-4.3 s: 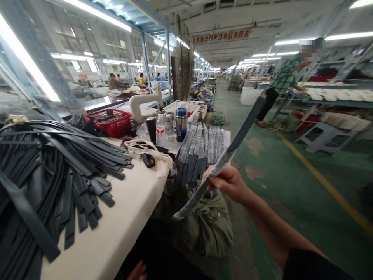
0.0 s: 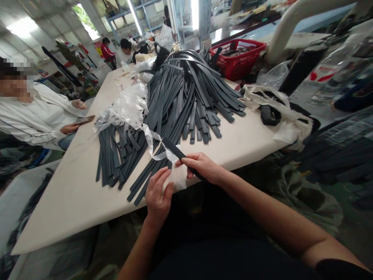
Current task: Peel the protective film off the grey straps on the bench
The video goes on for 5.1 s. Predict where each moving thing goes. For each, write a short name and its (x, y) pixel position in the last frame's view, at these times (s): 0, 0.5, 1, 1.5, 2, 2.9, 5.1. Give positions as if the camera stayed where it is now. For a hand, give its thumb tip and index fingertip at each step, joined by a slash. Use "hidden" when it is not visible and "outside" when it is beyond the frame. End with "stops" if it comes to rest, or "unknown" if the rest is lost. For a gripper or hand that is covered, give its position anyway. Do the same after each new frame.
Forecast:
grey strap: (196, 172) (201, 162) (222, 195) (218, 193) (219, 191) (226, 196) (229, 183)
clear plastic film sleeve: (161, 153) (168, 154) (172, 159) (174, 148) (173, 149) (184, 158) (204, 163)
left hand: (170, 184)/(169, 171) (190, 175)/(190, 182) (195, 169)/(194, 170) (207, 179)/(208, 181) (223, 194)/(226, 194) (237, 204)/(240, 202) (261, 213)/(259, 208)
right hand: (180, 159)/(176, 166) (194, 160)/(190, 166) (222, 198)/(230, 211) (218, 200)/(218, 206) (225, 201)/(226, 211) (236, 207)/(231, 214) unknown

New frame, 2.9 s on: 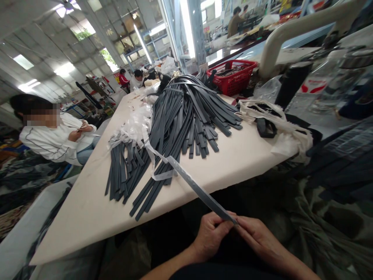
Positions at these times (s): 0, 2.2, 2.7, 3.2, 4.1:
grey strap: (224, 214) (228, 199) (239, 209) (238, 238) (221, 217)
clear plastic film sleeve: (182, 173) (203, 178) (229, 200) (223, 228) (213, 197)
left hand: (234, 223)/(239, 221) (262, 234)/(263, 229) (213, 186)/(214, 177) (213, 204)/(210, 192) (195, 184)/(198, 169)

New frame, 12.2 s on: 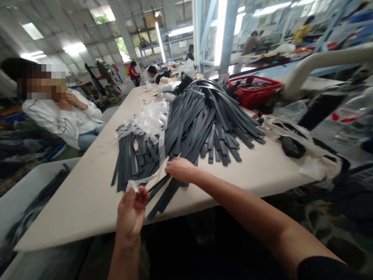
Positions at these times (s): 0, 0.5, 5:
clear plastic film sleeve: (159, 171) (151, 186) (257, 263)
grey strap: (175, 163) (216, 200) (271, 276)
left hand: (137, 186)/(138, 189) (163, 189)/(166, 190) (252, 226)/(248, 225)
right hand: (170, 174)/(171, 177) (212, 200)/(213, 206) outside/(342, 244)

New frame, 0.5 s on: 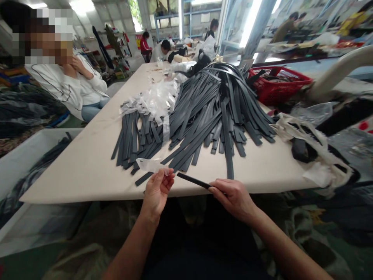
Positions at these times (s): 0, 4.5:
clear plastic film sleeve: (150, 165) (241, 248)
grey strap: (213, 188) (252, 261)
left hand: (163, 170)/(165, 171) (243, 217)/(239, 216)
right hand: (210, 188)/(208, 194) (362, 261)/(328, 247)

